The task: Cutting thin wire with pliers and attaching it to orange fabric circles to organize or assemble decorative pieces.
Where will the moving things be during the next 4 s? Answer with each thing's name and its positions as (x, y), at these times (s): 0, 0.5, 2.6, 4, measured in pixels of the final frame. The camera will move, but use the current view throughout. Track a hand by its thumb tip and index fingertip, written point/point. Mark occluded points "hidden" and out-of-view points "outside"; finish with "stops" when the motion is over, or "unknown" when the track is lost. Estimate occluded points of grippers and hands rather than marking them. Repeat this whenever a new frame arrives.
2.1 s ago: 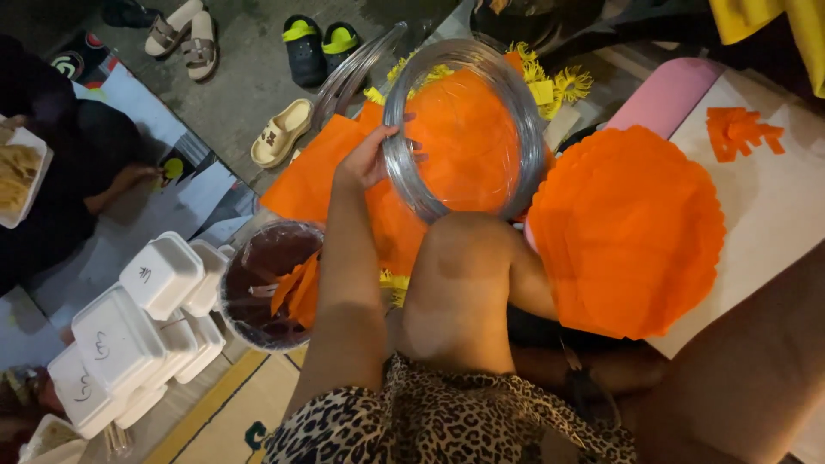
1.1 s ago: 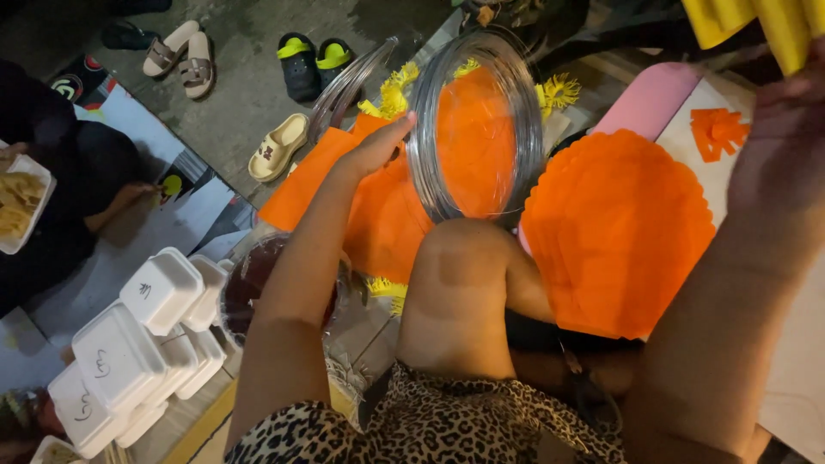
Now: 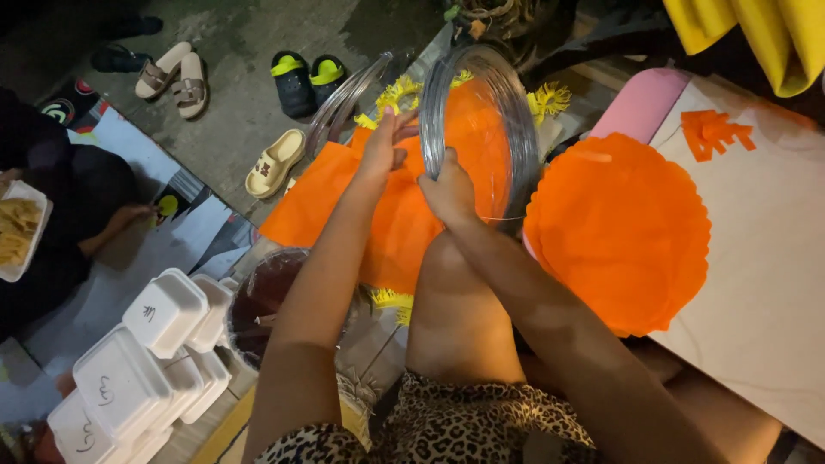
coil of silver wire: (478, 135) (502, 128) (365, 153) (402, 179)
left hand: (389, 108)/(418, 110) (348, 96)/(361, 110) (47, 185)/(77, 227) (176, 154)/(188, 202)
right hand: (421, 178)/(440, 155) (439, 168)/(466, 147) (418, 141)/(430, 146) (434, 139)/(480, 106)

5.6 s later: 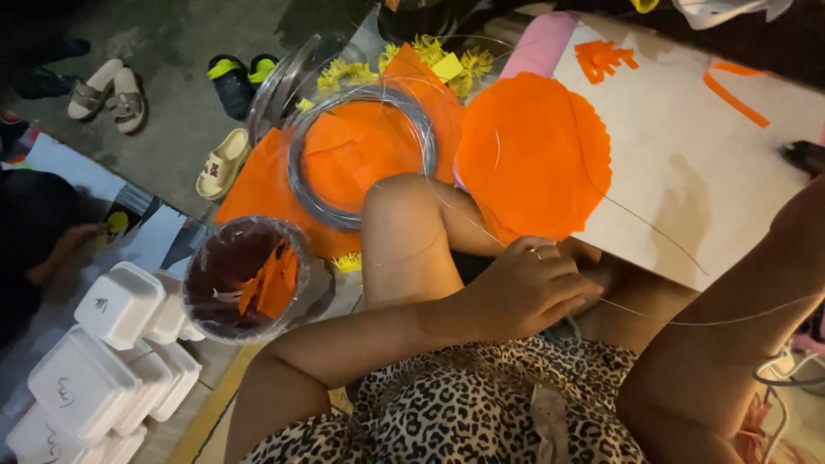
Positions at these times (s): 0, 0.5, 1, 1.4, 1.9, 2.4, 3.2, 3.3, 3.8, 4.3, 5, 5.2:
length of thin silver wire: hidden hidden hidden hidden hidden (645, 120) (610, 123) (607, 130) (553, 127) (696, 190) (636, 250) (642, 225)
left hand: (587, 300)/(588, 290) (603, 311)/(595, 312) (576, 306)/(607, 307) (572, 279)/(591, 274) (549, 276)/(566, 274) (399, 191)/(386, 195) unknown

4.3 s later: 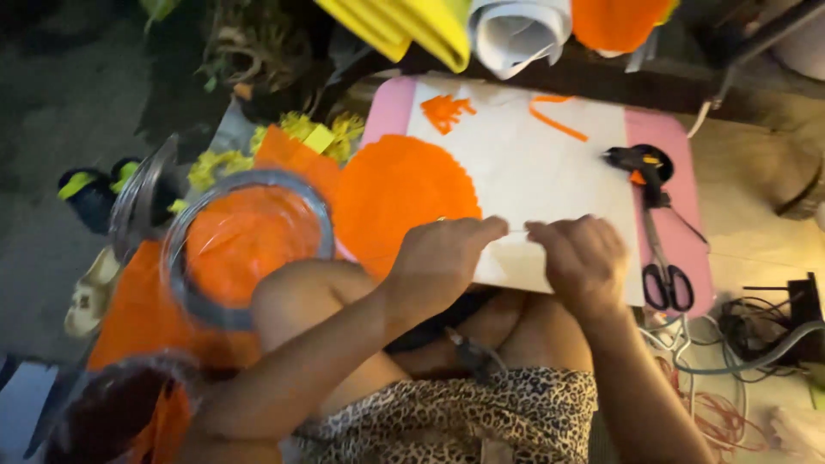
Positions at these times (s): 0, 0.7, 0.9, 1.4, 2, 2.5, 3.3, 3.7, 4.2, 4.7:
length of thin silver wire: (517, 232) (501, 287) (498, 263) (540, 235) (531, 261) (547, 263) (533, 270) (545, 267) (538, 270) (520, 268)
left hand: (489, 241)/(503, 240) (452, 292)/(471, 282) (457, 276)/(470, 266) (495, 265)/(514, 255) (489, 280)/(499, 285) (478, 287)/(495, 280) (518, 273)/(531, 273) (502, 282)/(526, 268) (494, 283)/(509, 271) (476, 284)/(488, 274)
right hand: (537, 223)/(535, 230) (536, 289)/(530, 287) (538, 260)/(528, 260) (589, 210)/(573, 210) (602, 222)/(591, 230) (633, 215)/(622, 227) (556, 253)/(549, 264) (589, 254)/(580, 261) (613, 252)/(607, 257) (600, 246)/(583, 251)

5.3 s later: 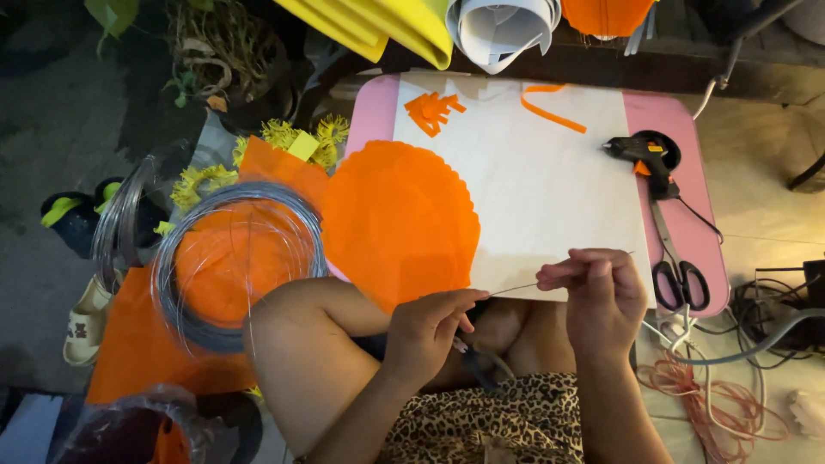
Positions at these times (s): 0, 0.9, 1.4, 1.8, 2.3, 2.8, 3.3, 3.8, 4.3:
straight piece of thin wire: hidden hidden hidden hidden (524, 177) (592, 265) (613, 318) (601, 319) (618, 306)
length of thin silver wire: (528, 285) (430, 207) (384, 208) (326, 214) (478, 183) (567, 279) (602, 325) (600, 316) (617, 303)
left hand: (464, 306)/(484, 293) (373, 275)/(382, 264) (329, 280)/(340, 268) (317, 281)/(328, 289) (437, 240)/(452, 239) (525, 321)/(535, 316) (532, 375)/(541, 366) (525, 364)/(534, 359) (543, 352)/(554, 346)
right hand: (599, 263)/(575, 262) (631, 8)/(629, 19) (617, 9)/(625, 12) outside (494, 242)/(492, 248) (532, 336)/(523, 345) (602, 316)/(604, 315) (623, 306)/(640, 290) (631, 293)/(669, 265)

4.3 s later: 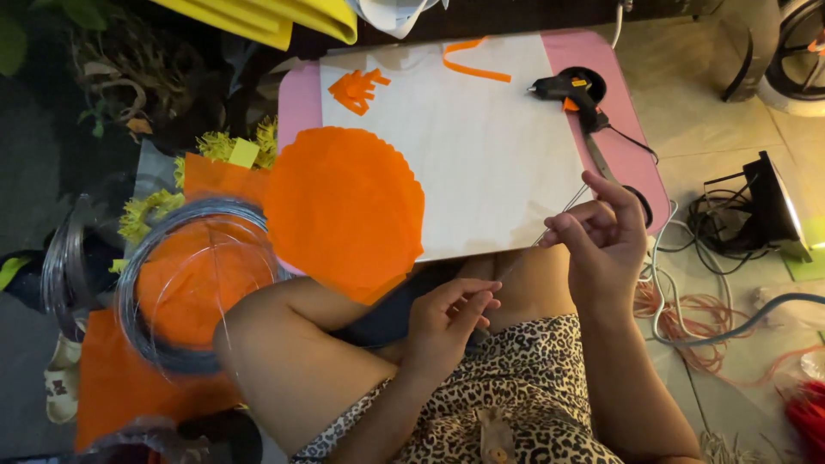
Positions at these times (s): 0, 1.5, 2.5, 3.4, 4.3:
straight piece of thin wire: (547, 232) (552, 215) (574, 198) (554, 217) (559, 224)
length of thin silver wire: (545, 229) (548, 217) (570, 201) (550, 219) (554, 224)
left hand: (485, 292)/(498, 285) (445, 274)/(451, 265) (480, 254)/(491, 246) (452, 267)/(454, 263) (453, 278)/(448, 275)
right hand: (557, 216)/(586, 181) (587, 185)/(578, 200) (528, 218)/(527, 223) (545, 208)/(552, 217) (539, 221)/(547, 225)

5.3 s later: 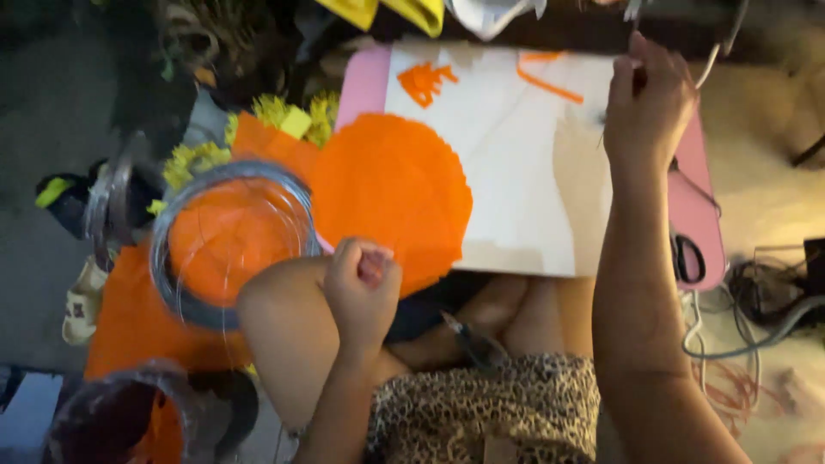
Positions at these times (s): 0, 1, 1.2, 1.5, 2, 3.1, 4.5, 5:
blue-handled pliers: (469, 340) (457, 330) (458, 336) (486, 356) (528, 307) (491, 286) (496, 292) (560, 288)
length of thin silver wire: hidden (491, 149) (527, 171) (548, 165) (542, 191) (561, 215) (560, 224) (622, 240)
left hand: (386, 256)/(386, 262) (404, 253)/(404, 255) (447, 252)/(443, 249) (465, 244)/(462, 241) (472, 261)/(465, 255) (481, 283)/(478, 277) (488, 294)/(481, 287) (449, 288)/(445, 290)
right hand: (631, 62)/(630, 38) (448, 365)/(463, 329) (466, 357)/(471, 330) (484, 363)/(482, 341) (518, 343)/(516, 335) (494, 321)/(499, 283) (486, 305)/(498, 296) (560, 284)/(574, 285)

